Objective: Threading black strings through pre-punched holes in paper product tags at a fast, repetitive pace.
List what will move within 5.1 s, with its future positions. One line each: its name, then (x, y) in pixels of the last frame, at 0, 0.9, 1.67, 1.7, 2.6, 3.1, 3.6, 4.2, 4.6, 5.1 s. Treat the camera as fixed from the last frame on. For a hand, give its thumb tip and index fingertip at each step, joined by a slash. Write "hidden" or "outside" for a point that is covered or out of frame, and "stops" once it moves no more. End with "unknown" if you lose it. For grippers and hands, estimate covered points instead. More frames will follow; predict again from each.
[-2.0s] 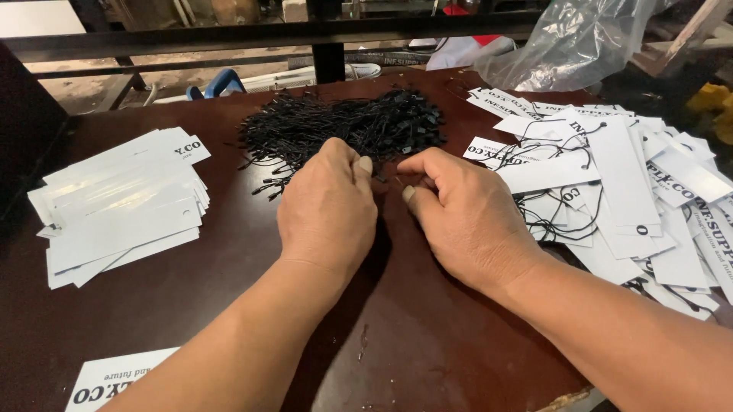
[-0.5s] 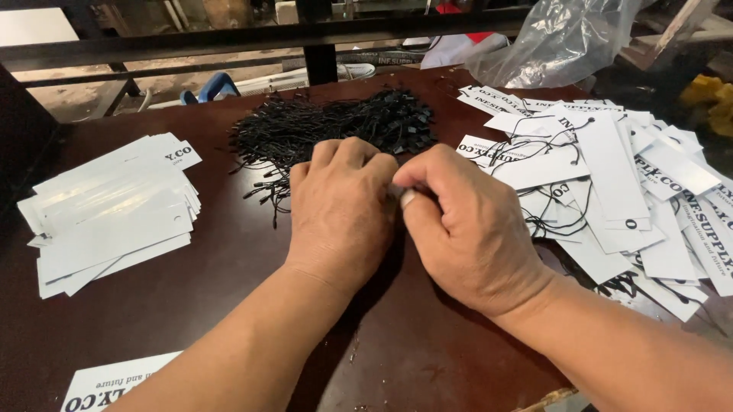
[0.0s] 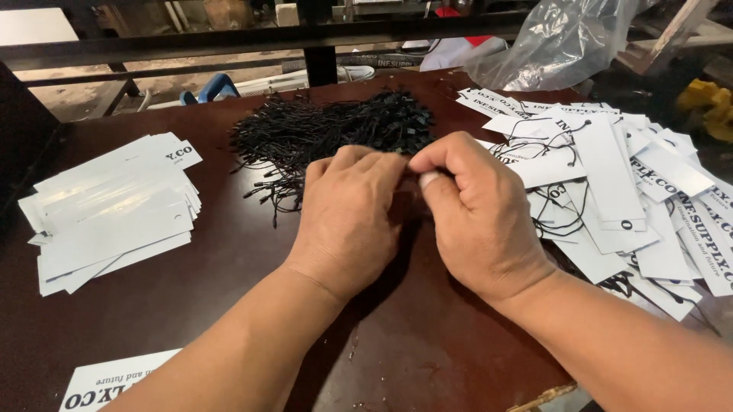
white printed product tag: (116, 240) (116, 240) (116, 240) (116, 240) (116, 240) (116, 240) (116, 240) (112, 233) (143, 208) (375, 273)
black string: (410, 171) (402, 166) (402, 175) (402, 173) (378, 183) (383, 186) (387, 181) (386, 180) (385, 180) (390, 189)
left hand: (399, 206)/(401, 189) (372, 166)/(379, 174) (373, 170)/(385, 156) (372, 163)/(386, 151) (350, 149)/(363, 136) (99, 138)/(86, 128) (156, 230)/(136, 244) (91, 226)/(116, 211) (196, 191)/(219, 174) (379, 221)/(400, 210)
right hand: (434, 175)/(419, 173) (428, 164)/(420, 170) (405, 190)/(395, 157) (403, 191)/(394, 161) (393, 195)/(400, 197) (401, 190)/(404, 198) stops

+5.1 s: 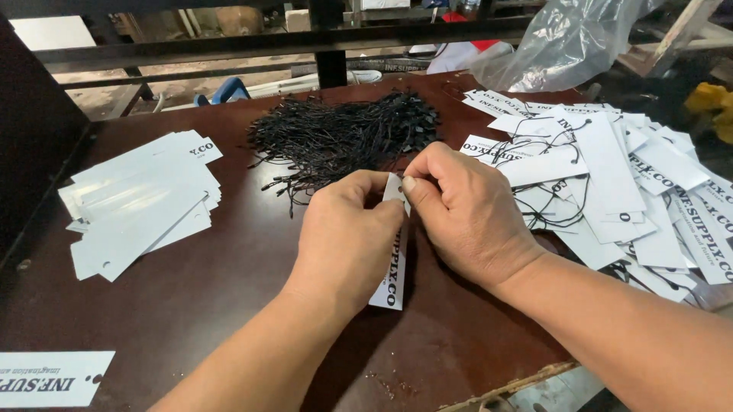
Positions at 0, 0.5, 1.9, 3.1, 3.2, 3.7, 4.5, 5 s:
white printed product tag: (392, 246) (389, 241) (397, 229) (400, 249) (406, 249) (423, 228) (441, 189) (437, 188)
black string: (402, 181) (397, 182) (412, 163) (393, 192) (395, 193) (391, 188) (410, 163) (403, 176)
left hand: (392, 209)/(411, 199) (389, 193)/(400, 185) (390, 214)/(407, 191) (385, 195)/(385, 210) (384, 195)/(386, 211) (370, 190)/(374, 211) (289, 192)/(287, 202) (305, 197)/(312, 208)
right hand: (415, 184)/(416, 186) (409, 187)/(413, 192) (425, 169)/(430, 175) (399, 192)/(408, 201) (393, 197)/(405, 207) (419, 190)/(425, 200) (455, 156)/(463, 161) (453, 153)/(457, 154)

